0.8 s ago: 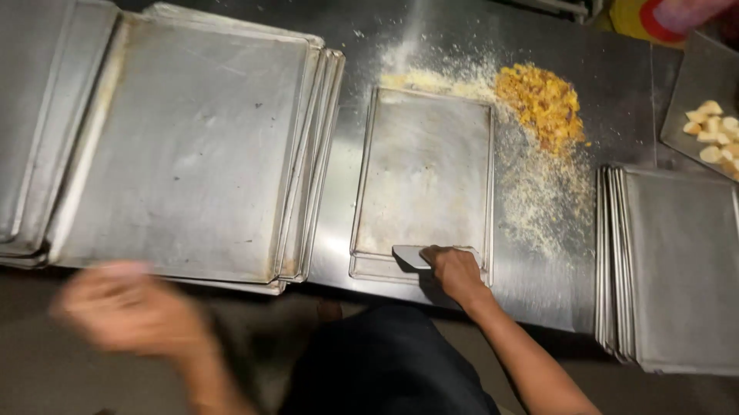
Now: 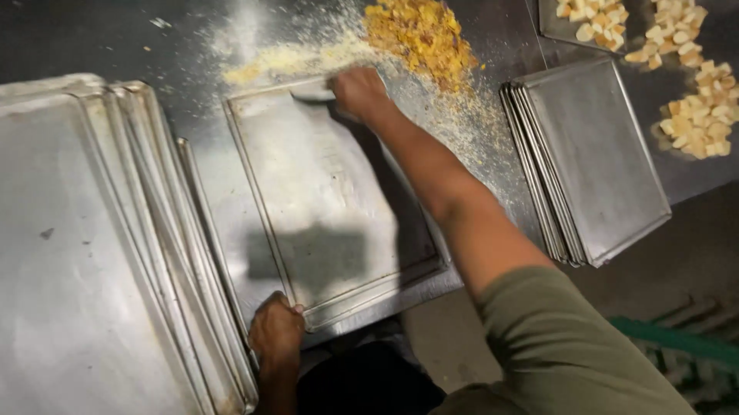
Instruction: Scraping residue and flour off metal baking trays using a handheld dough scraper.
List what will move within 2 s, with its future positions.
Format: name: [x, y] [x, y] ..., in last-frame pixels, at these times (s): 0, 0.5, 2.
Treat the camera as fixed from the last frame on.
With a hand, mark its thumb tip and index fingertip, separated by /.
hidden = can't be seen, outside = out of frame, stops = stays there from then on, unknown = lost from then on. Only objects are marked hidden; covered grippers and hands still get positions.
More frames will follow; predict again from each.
white dough scraper: [316, 95] [342, 302] [379, 247]
small metal baking tray: [329, 190] [328, 187] [351, 211]
left hand: [295, 307]/[285, 308] [292, 305]/[287, 308] [292, 307]/[295, 323]
right hand: [344, 98]/[334, 91] [342, 317]/[334, 302] [402, 243]/[389, 228]

